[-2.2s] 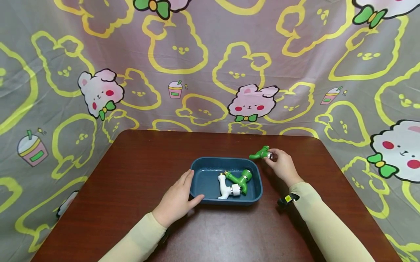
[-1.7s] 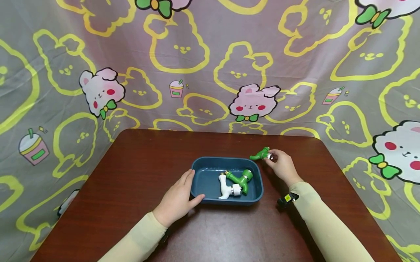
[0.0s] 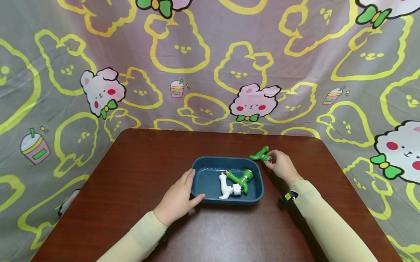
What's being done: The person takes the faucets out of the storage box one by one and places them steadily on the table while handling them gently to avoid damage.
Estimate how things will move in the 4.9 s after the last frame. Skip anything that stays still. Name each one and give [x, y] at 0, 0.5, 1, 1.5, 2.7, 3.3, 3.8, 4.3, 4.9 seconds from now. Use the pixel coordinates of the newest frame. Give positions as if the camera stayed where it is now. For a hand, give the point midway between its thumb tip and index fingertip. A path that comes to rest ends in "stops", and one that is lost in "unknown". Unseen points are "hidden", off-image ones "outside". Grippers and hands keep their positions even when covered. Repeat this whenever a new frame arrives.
right hand: [267, 159] [266, 161] [267, 160] [263, 152] [233, 178] [229, 190] [230, 191] stops

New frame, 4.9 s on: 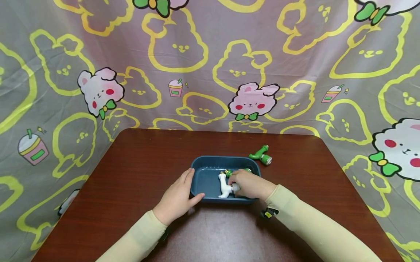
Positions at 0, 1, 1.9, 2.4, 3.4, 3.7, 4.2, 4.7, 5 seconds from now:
white faucet: [226, 188] [225, 186] [223, 183] [223, 182] [231, 166] [237, 162] [244, 157] [255, 152] [261, 149]
right hand: [231, 192] [229, 190] [227, 184] [226, 183] [237, 168] [243, 164] [251, 159] [262, 153] [268, 151]

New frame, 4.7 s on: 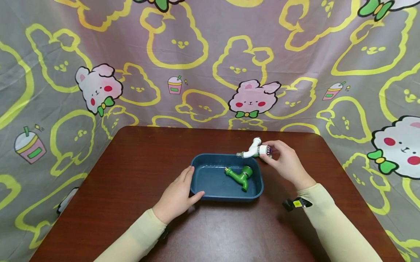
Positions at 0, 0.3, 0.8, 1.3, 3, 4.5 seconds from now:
white faucet: [255, 150] [262, 147] [271, 146] [279, 146] [286, 151] [284, 154]
right hand: [263, 152] [269, 149] [277, 148] [283, 147] [290, 153] [290, 160]

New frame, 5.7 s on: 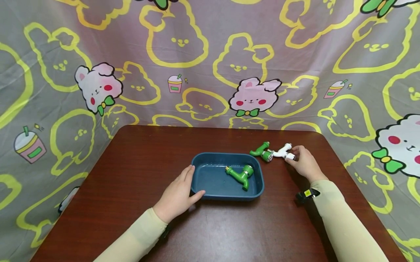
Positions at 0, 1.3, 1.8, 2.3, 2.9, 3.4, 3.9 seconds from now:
right hand: [290, 155] [278, 145] [263, 151] [251, 158] [245, 167] [244, 172] [244, 173]

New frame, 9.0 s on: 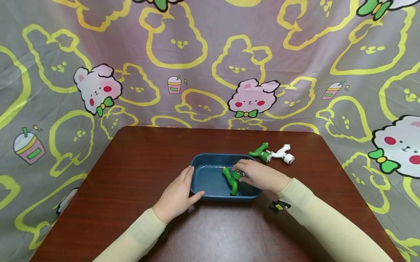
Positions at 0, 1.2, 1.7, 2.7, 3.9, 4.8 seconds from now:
green faucet: [232, 179] [242, 159] [256, 152] [275, 157] [275, 168] [274, 169]
right hand: [236, 178] [248, 161] [261, 156] [282, 160] [280, 170] [278, 173]

